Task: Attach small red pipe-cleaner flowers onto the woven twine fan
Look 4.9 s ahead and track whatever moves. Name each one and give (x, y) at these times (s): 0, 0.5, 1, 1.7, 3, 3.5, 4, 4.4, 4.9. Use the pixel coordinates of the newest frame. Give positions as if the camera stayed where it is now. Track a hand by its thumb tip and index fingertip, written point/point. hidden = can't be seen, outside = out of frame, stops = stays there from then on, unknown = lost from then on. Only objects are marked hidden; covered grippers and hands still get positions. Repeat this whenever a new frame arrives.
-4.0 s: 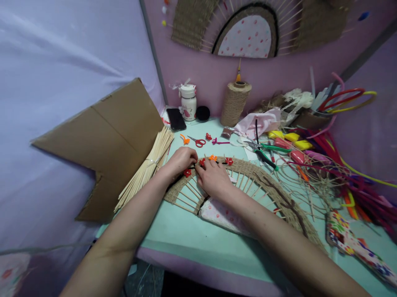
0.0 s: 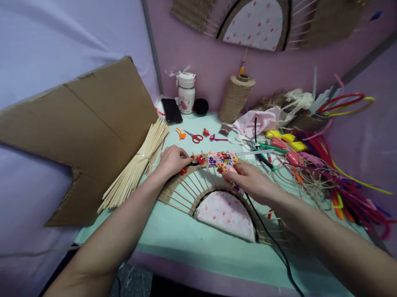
floral-patterned hot glue gun: (226, 164) (214, 160) (210, 159) (207, 158) (204, 159) (204, 159) (210, 159) (224, 161) (253, 167)
right hand: (222, 172)/(229, 181) (210, 169)/(217, 175) (208, 167)/(215, 175) (206, 165)/(213, 173) (204, 166)/(213, 177) (204, 167)/(213, 178) (207, 166)/(217, 175) (220, 170)/(231, 184) (245, 177)/(258, 196)

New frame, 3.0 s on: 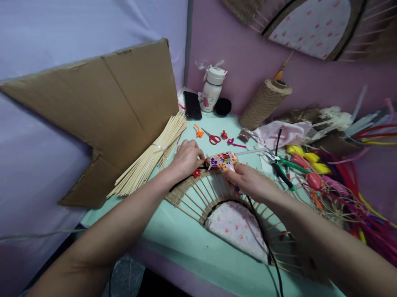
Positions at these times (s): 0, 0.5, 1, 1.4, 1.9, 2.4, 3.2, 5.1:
floral-patterned hot glue gun: (225, 163) (225, 163) (231, 164) (247, 170) (280, 184) (298, 195) (302, 197) hidden
left hand: (203, 160)/(204, 161) (202, 160)/(204, 161) (202, 159)/(202, 161) (200, 160)/(200, 162) (204, 165)/(203, 168) (206, 167)/(203, 169) (202, 167)/(206, 168) (201, 165)/(205, 164)
right hand: (222, 170)/(231, 184) (222, 171)/(231, 185) (226, 172)/(236, 183) (241, 179)/(250, 196) (271, 193)/(281, 216) (291, 205)/(301, 230) (293, 206)/(306, 239) unknown

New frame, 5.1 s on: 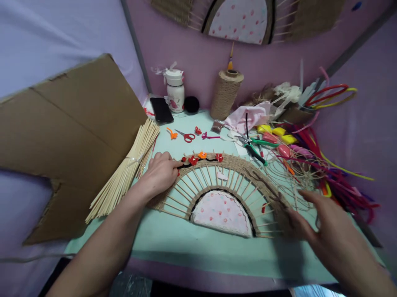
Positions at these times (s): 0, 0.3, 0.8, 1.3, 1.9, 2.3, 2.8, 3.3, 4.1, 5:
left hand: (177, 166)/(184, 164) (176, 166)/(183, 166) (176, 167)/(184, 164) (166, 156)/(172, 152) (171, 160)/(180, 153) (171, 159)/(179, 157) (171, 162)/(181, 159) (170, 158)/(175, 153) (175, 160)/(180, 160) (169, 157)/(178, 148)

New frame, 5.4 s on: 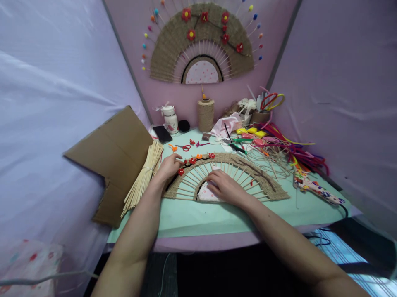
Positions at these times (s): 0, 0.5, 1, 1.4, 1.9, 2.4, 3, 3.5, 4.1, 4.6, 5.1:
woven twine fan: (216, 171) (216, 171) (216, 171) (216, 171) (216, 171) (216, 171) (216, 171) (216, 171) (215, 172) (197, 154) (198, 151)
left hand: (177, 165)/(183, 159) (173, 158)/(175, 155) (167, 146)/(169, 158) (159, 152)/(162, 143) (226, 177)/(227, 177) (273, 220)/(260, 219) (248, 199)/(249, 199) (229, 211)/(227, 200) (217, 191)/(213, 185) (203, 185)/(193, 177) (202, 183)/(197, 179)
right hand: (209, 184)/(207, 183) (209, 184)/(206, 183) (225, 173)/(222, 168) (312, 165)/(304, 176) (262, 177)/(261, 178) (239, 177)/(237, 178) (218, 165)/(218, 166) (257, 147)/(257, 139) (227, 202)/(221, 179) (237, 132)/(231, 132) (227, 132)/(223, 137)

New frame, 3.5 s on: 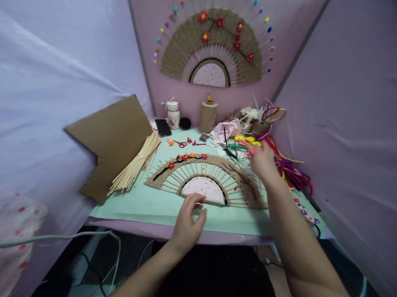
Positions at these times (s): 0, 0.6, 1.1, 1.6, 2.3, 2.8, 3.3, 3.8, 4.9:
woven twine fan: (203, 172) (202, 171) (188, 151) (190, 148) (198, 153) (196, 172) stops
left hand: (205, 208)/(206, 198) (199, 188)/(197, 183) (185, 179)/(179, 171) (185, 178)/(182, 173) (190, 181)/(186, 172) (191, 191)/(187, 186) (189, 187)/(186, 181) (182, 204)/(187, 204) (253, 198)/(266, 195)
right hand: (248, 155)/(250, 147) (207, 200)/(206, 179) (223, 136)/(219, 135) (211, 134)/(207, 138) (255, 164)/(255, 160) (235, 174)/(232, 173) (240, 174)/(238, 175) (246, 180)/(244, 180) (235, 150)/(238, 150)

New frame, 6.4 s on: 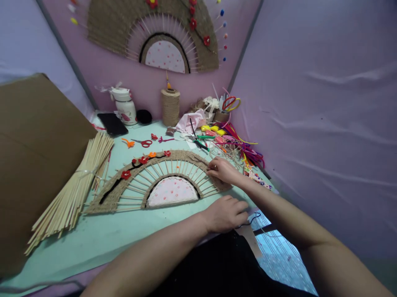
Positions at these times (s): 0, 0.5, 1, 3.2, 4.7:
left hand: (248, 221)/(243, 218) (244, 212)/(242, 210) (237, 203)/(238, 202) (181, 101)/(179, 98) unknown
right hand: (207, 172)/(208, 171) (231, 96)/(226, 100) (233, 103)/(238, 111) (214, 157)/(211, 155) (208, 159)/(206, 160)

